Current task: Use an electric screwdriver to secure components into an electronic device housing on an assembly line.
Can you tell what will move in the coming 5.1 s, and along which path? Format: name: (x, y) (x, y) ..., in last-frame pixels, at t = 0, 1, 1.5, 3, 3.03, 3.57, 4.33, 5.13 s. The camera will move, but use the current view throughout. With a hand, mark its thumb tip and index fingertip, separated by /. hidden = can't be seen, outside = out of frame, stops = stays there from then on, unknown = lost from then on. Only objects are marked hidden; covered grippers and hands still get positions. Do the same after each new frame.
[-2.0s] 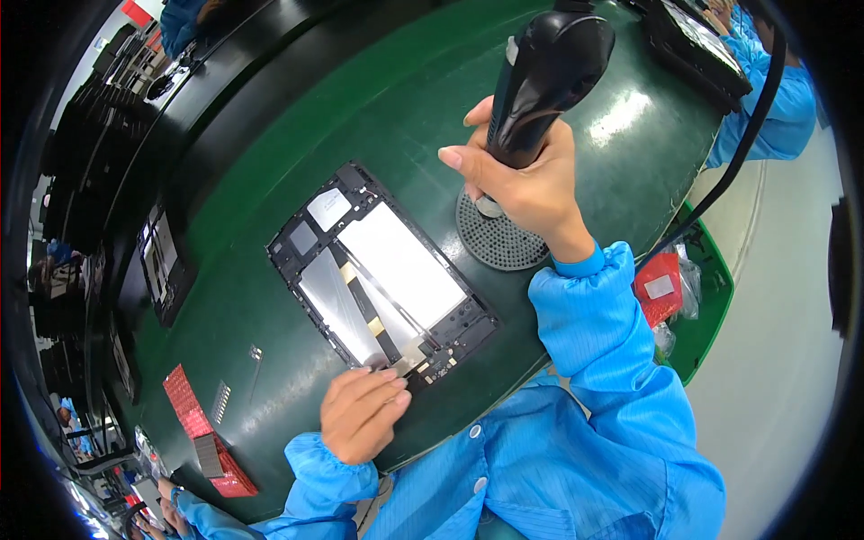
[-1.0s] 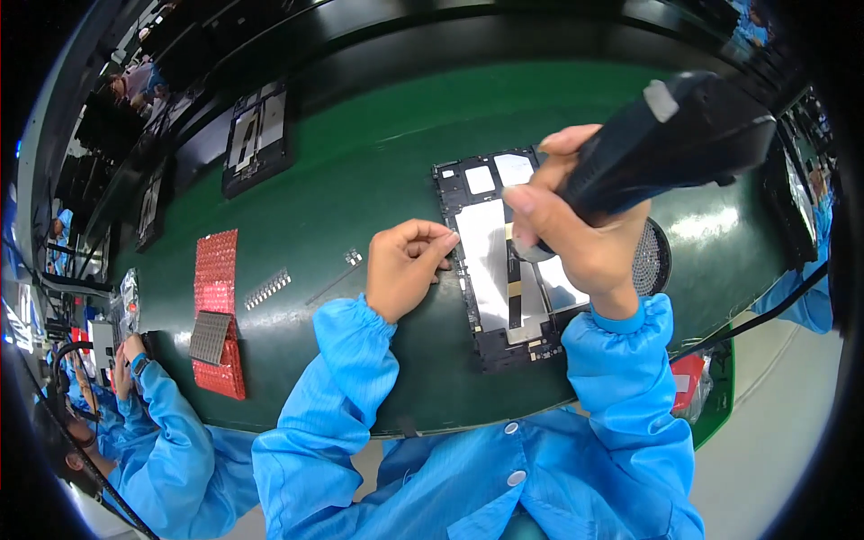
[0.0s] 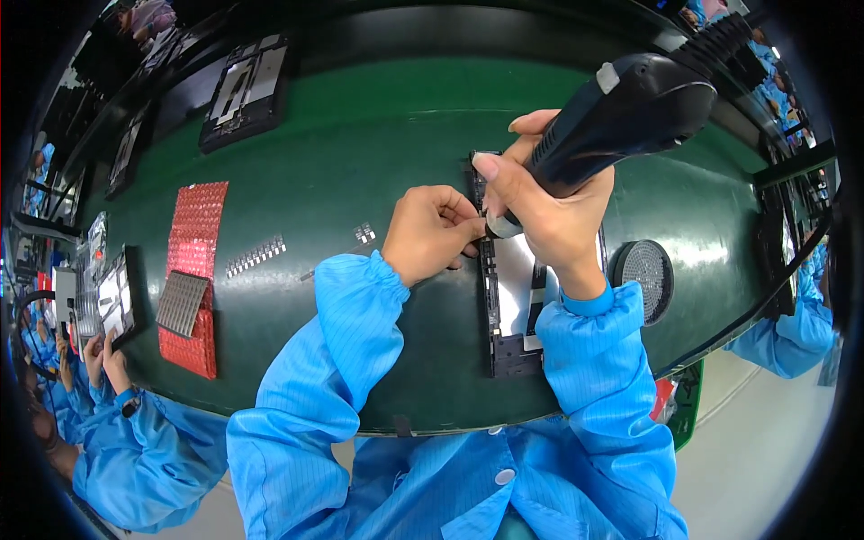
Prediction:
black electric screwdriver: (607, 124) (753, 257) (741, 245) (631, 124) (628, 122) (626, 124) (675, 162) (718, 229)
black tablet housing with silver panels: (527, 277) (517, 260) (514, 265) (546, 274) (546, 274) (548, 271) (562, 263) (490, 115)
left hand: (480, 225)/(473, 226) (467, 225)/(453, 222) (465, 226)/(454, 231) (494, 226)/(490, 237) (494, 226)/(490, 237) (490, 229)/(490, 236) (493, 226)/(489, 233) (492, 202)/(501, 173)
right hand: (484, 163)/(512, 127) (709, 233)/(728, 224) (687, 228)/(701, 216) (508, 153)/(534, 119) (509, 153)/(534, 119) (505, 156)/(533, 123) (565, 157)/(603, 118) (645, 216)/(674, 190)

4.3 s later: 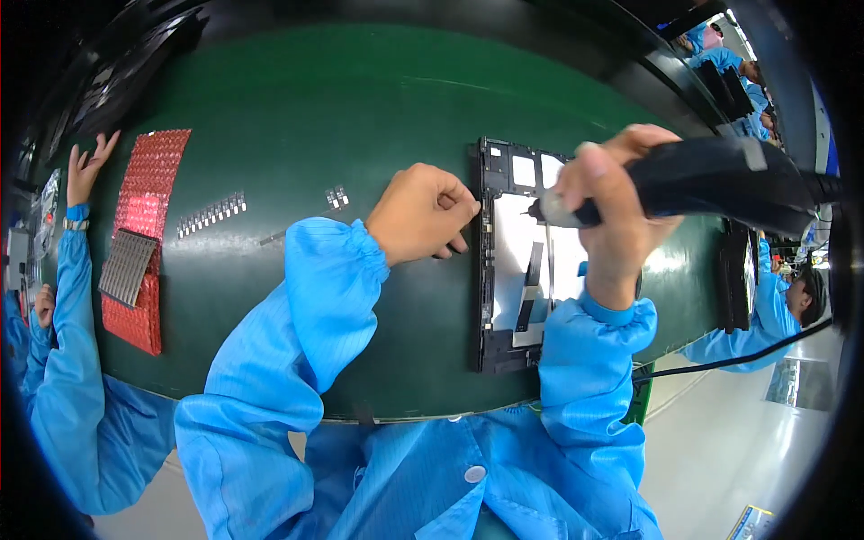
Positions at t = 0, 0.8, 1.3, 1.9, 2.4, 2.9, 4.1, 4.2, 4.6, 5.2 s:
black electric screwdriver: (689, 182) (700, 248) (647, 240) (635, 218) (641, 203) (633, 191) (594, 178) stops
black tablet housing with silver panels: (533, 256) (592, 100) outside stops
left hand: (476, 211)/(469, 218) (476, 187)/(490, 158) (526, 265)/(536, 233) (536, 265)/(543, 249) (548, 252)/(564, 232) (540, 247)/(558, 227) (526, 251)/(541, 230) stops
right hand: (584, 155)/(625, 126) (635, 224)/(664, 204) (584, 234)/(618, 209) (564, 223)/(602, 187) (543, 209)/(569, 191) (536, 200)/(557, 190) (522, 203)/(537, 196) (522, 201)/(536, 194) unknown

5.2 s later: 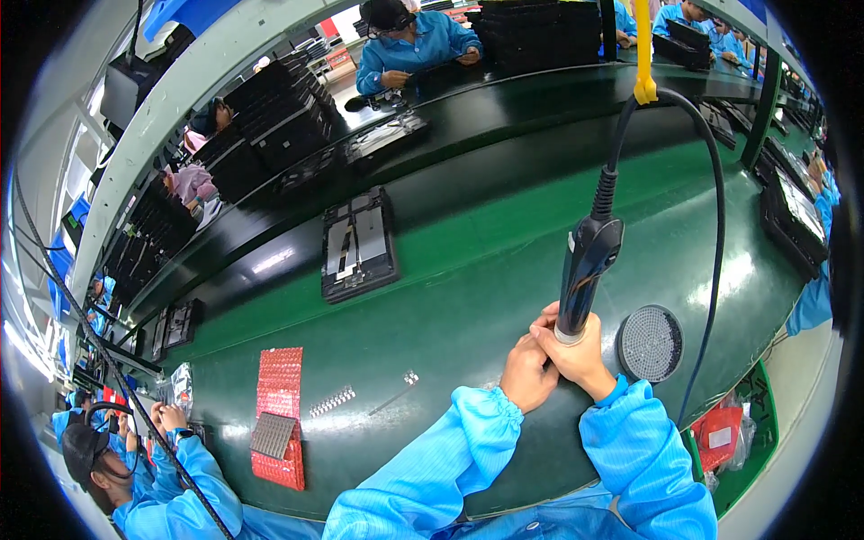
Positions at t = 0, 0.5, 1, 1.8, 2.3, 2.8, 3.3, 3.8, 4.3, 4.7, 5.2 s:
black electric screwdriver: (586, 273) (585, 273) (585, 273) (584, 272) (585, 273) (569, 277) (552, 280) (546, 280) (547, 279) (543, 277) (534, 277)
left hand: (558, 357)/(564, 337) (557, 357)/(564, 338) (553, 359)/(564, 338) (558, 357)/(563, 339) (558, 357)/(563, 340) (554, 360)/(561, 341) (545, 357)/(547, 344) (546, 363)/(549, 345) (544, 362)/(547, 340) stops

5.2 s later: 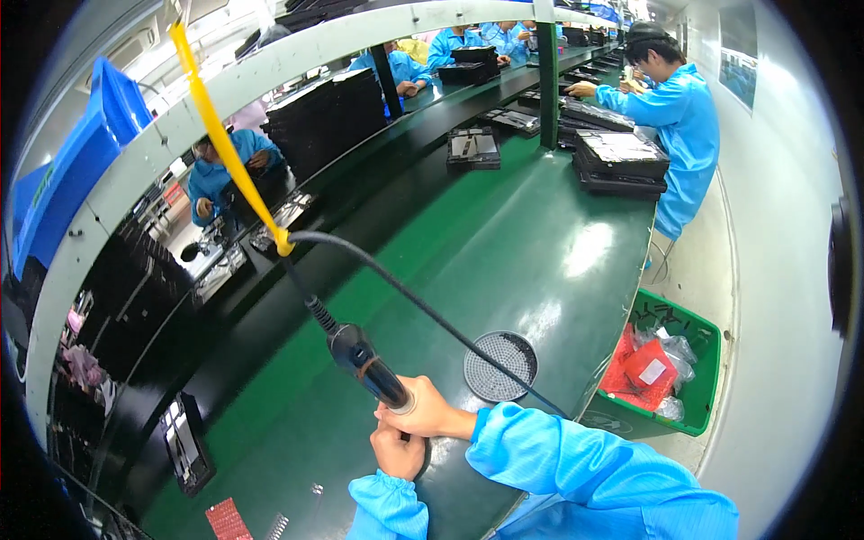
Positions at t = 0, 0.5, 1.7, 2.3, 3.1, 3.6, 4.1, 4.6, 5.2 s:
black electric screwdriver: (366, 367) (348, 372) (317, 378) (322, 383) (335, 387) (347, 387) (377, 371) (425, 331) (413, 339)
left hand: (417, 424)/(408, 410) (405, 422)/(400, 418) (378, 421)/(367, 414) (388, 419)/(380, 414) (394, 418)/(386, 413) (404, 416)/(395, 418) (412, 414)/(401, 405) (427, 400)/(422, 397) (422, 403)/(417, 399)
right hand: (379, 412)/(389, 403) (371, 414)/(383, 404) (357, 420)/(357, 403) (351, 418)/(356, 397) (356, 422)/(362, 403) (363, 422)/(376, 410) (373, 417)/(383, 407) (395, 397)/(401, 385) (390, 400)/(396, 389)

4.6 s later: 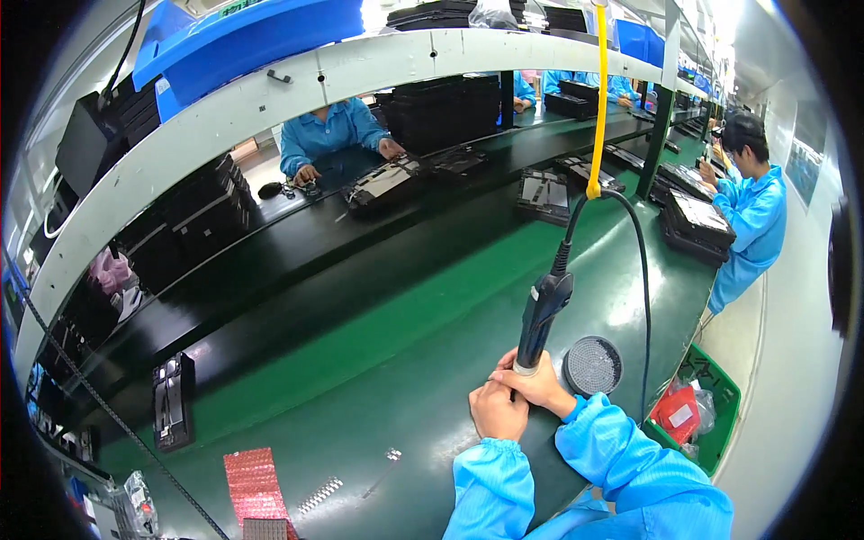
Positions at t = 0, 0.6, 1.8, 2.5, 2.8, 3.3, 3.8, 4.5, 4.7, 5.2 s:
black electric screwdriver: (539, 321) (525, 326) (556, 312) (535, 314) (546, 306) (543, 321) (552, 314) (560, 311) (564, 307) (561, 320)
right hand: (494, 376)/(501, 367) (489, 378)/(495, 370) (504, 361)/(511, 354) (494, 367)/(499, 354) (518, 337)/(522, 308) (513, 352)/(522, 320) (515, 346)/(525, 323) (535, 331)/(546, 295) (537, 328)/(548, 291) (515, 343)/(537, 305)

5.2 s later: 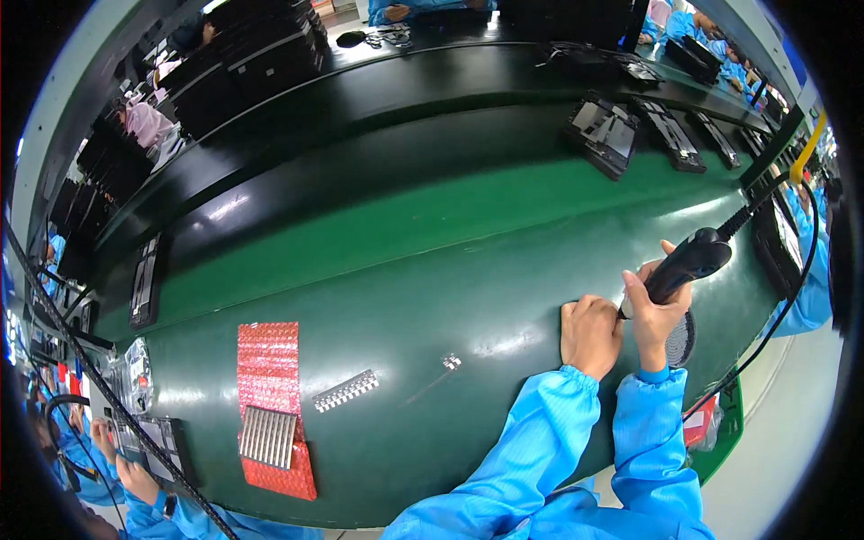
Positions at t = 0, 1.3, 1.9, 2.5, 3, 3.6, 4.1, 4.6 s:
black electric screwdriver: (682, 267) (650, 275) (624, 281) (665, 254) (742, 271) (726, 259) (719, 263) (724, 273)
black tablet housing with silver panels: (602, 135) (602, 135) (575, 127) (569, 279) (571, 392) (582, 390) (538, 365) (558, 349)
left hand: (618, 320)/(616, 317) (590, 318)/(597, 300) (525, 151)/(548, 132) (536, 369)/(563, 323) (535, 316)/(527, 295) (595, 321)/(579, 297) (604, 454)/(616, 409) (626, 433)/(630, 389)
right hand: (627, 271)/(662, 240) (626, 288)/(639, 273) (615, 301)/(642, 258) (649, 286)/(664, 260) (708, 280)/(717, 263) (688, 273)/(697, 255) (680, 282)/(689, 261) (680, 287)/(692, 261)

